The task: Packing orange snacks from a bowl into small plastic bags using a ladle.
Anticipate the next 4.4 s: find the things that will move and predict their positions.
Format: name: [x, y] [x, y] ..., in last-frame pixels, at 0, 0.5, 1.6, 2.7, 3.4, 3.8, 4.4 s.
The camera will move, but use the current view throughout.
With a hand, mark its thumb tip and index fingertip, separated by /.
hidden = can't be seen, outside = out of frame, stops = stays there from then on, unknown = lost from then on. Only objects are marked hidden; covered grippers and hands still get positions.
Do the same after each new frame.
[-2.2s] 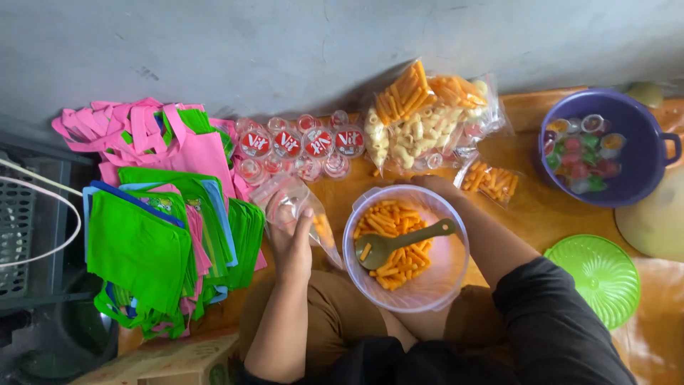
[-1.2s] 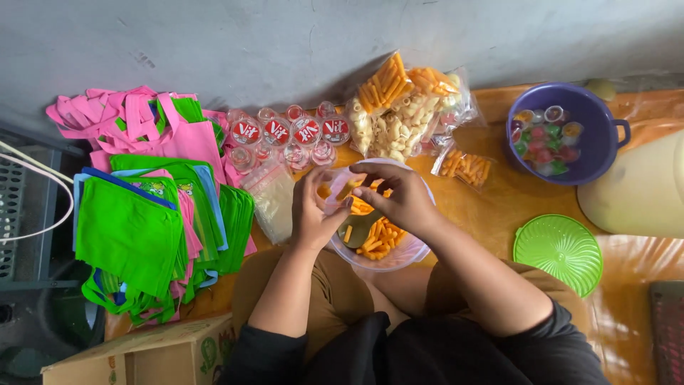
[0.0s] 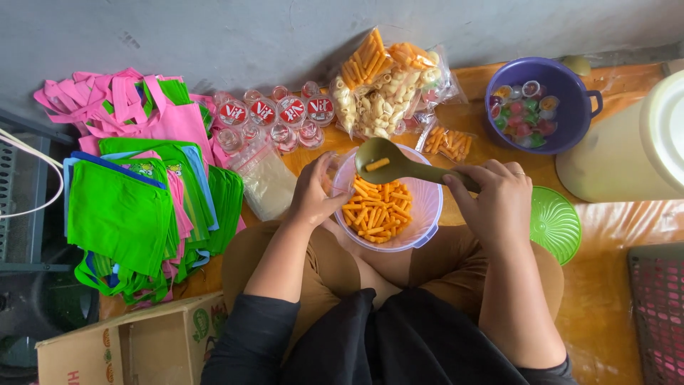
olive green plastic ladle: [411, 169] [415, 135] [382, 182] [430, 161] [372, 182] [369, 182] [384, 187]
small clear plastic bag with a cup-shaped funnel in its mouth: [333, 178] [329, 174] [316, 168] [342, 175] [320, 171] stops
left hand: [344, 196]/[332, 156] [344, 189]/[327, 154] [335, 173]/[315, 146] [344, 196]/[338, 156] [323, 161]/[322, 154] [331, 165]/[323, 152] [335, 173]/[320, 154]
right hand: [449, 179]/[456, 174] [457, 179]/[462, 159] [404, 163]/[399, 168] [490, 155]/[464, 160] [379, 188]/[381, 187] [374, 194]/[373, 189] [402, 167]/[399, 175]

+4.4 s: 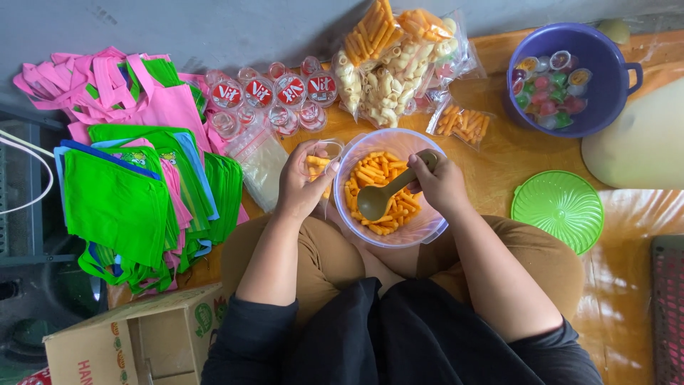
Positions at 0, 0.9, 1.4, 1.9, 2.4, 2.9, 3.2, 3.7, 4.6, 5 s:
small clear plastic bag with a cup-shaped funnel in its mouth: [321, 165] [318, 160] [320, 161] [320, 160] [323, 161] [323, 161] [323, 161] [324, 160] [325, 162] [334, 166]
left hand: [338, 167]/[322, 144] [339, 167]/[317, 140] [340, 169]/[320, 141] [341, 170]/[320, 142] [343, 170]/[322, 142] [344, 172]/[323, 142] [343, 171]/[322, 142] [343, 171]/[324, 142] [345, 178]/[324, 143] [339, 183]/[334, 145]
right hand: [412, 158]/[409, 167] [415, 154]/[409, 163] [392, 184]/[393, 181] [411, 157]/[406, 164] [400, 177]/[401, 173] [399, 165]/[400, 169] [401, 161]/[398, 166] [396, 164]/[394, 172] [432, 139]/[416, 156] [463, 125]/[436, 149]

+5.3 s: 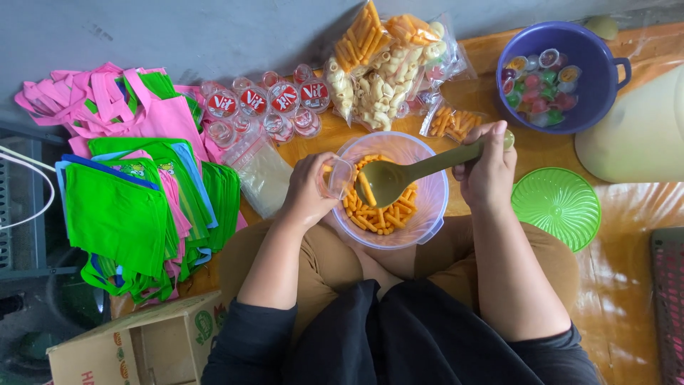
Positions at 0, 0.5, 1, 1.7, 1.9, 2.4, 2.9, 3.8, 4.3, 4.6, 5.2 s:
olive green plastic ladle: [422, 169] [407, 185] [373, 171] [398, 192] [410, 188] [424, 174] [423, 176] [411, 189] [383, 197] [394, 188] [408, 186]
small clear plastic bag with a cup-shaped funnel in its mouth: [333, 178] [334, 181] [315, 172] [302, 175] [300, 178] [297, 196] [315, 191] [318, 188] [315, 189] [308, 182] [325, 181]
left hand: [338, 193]/[336, 159] [344, 198]/[338, 158] [327, 164]/[320, 150] [304, 164]/[294, 152] [298, 165]/[284, 151] [310, 188]/[292, 165] [342, 194]/[307, 162] [311, 172]/[317, 164] [323, 176]/[310, 158] [334, 185]/[293, 156] [351, 196]/[313, 155]
right hand: [506, 125]/[469, 140] [445, 209]/[438, 181] [378, 190]/[377, 185] [408, 160]/[406, 178] [446, 142]/[435, 163] [496, 132]/[473, 157] [497, 131]/[472, 156] [428, 178]/[431, 181] [399, 169]/[396, 184] [435, 148]/[424, 165] [478, 189]/[443, 189]

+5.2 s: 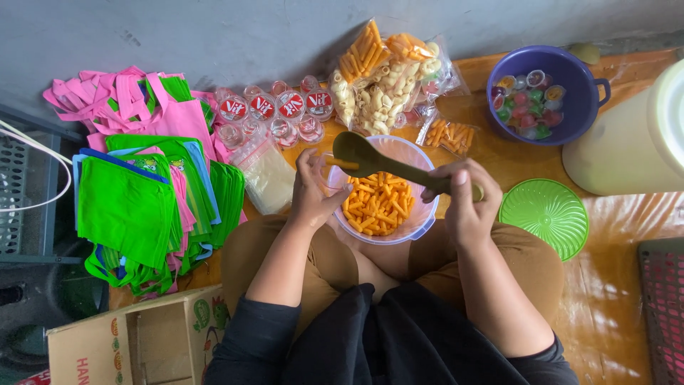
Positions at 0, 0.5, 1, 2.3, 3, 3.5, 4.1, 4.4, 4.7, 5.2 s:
olive green plastic ladle: [401, 170] [403, 189] [378, 196] [391, 160] [382, 196] [407, 185] [389, 165] [397, 160] [390, 187] [380, 191]
small clear plastic bag with a cup-shaped funnel in its mouth: [326, 173] [317, 171] [315, 172] [319, 170] [316, 175] [315, 176] [322, 171] [314, 167] [306, 165] [302, 166]
left hand: [350, 189]/[316, 149] [331, 173]/[307, 150] [330, 173]/[306, 152] [340, 181]/[316, 151] [330, 175]/[324, 160] [330, 175]/[320, 158] [345, 188]/[314, 150] [340, 186]/[303, 149] [323, 167]/[296, 147] [331, 171]/[292, 145]
right hand: [462, 170]/[432, 175] [416, 172]/[418, 175] [396, 171]/[394, 182] [435, 187]/[418, 180] [381, 186]/[388, 194] [453, 138]/[440, 158] [456, 175]/[428, 178] [440, 187]/[423, 180] [415, 160]/[406, 175] [410, 156]/[403, 172]

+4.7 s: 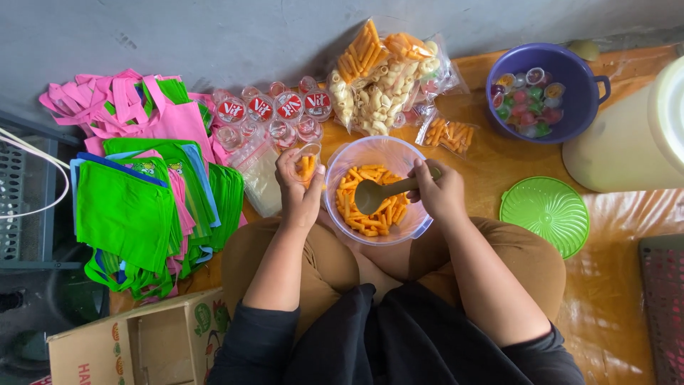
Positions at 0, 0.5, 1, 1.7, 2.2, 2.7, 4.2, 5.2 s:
olive green plastic ladle: [392, 189] [382, 193] [415, 167] [401, 173] [377, 184] [371, 192] [390, 179] [426, 171]
small clear plastic bag with a cup-shaped funnel in its mouth: [308, 168] [304, 169] [314, 171] [314, 175] [315, 175] [314, 175] [320, 180] [311, 178]
left hand: [325, 170]/[298, 150] [333, 174]/[293, 148] [342, 181]/[302, 148] [322, 166]/[317, 155] [329, 170]/[318, 157] [332, 174]/[315, 155] [319, 165]/[321, 163] [326, 172]/[315, 163]
right hand: [418, 162]/[408, 177] [413, 158]/[405, 173] [478, 140]/[457, 157] [427, 157]/[419, 168] [407, 162]/[393, 175] [396, 166]/[387, 180] [407, 166]/[405, 171] [475, 138]/[460, 157]

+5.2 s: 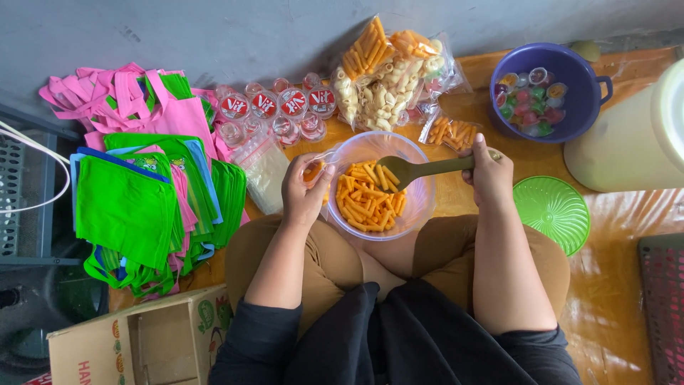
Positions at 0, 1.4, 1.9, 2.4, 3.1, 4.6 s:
olive green plastic ladle: [431, 168] [394, 176] [389, 179] [398, 198] [410, 175] [383, 180]
left hand: [333, 168]/[321, 158] [352, 181]/[324, 152] [326, 162]/[326, 159] [333, 166]/[317, 153] [333, 172]/[306, 149] [336, 170]/[318, 148]
right hand: [481, 135]/[464, 154] [450, 203]/[426, 200] [393, 180]/[397, 182] [406, 171]/[407, 185] [467, 133]/[453, 155] [418, 156]/[414, 168]

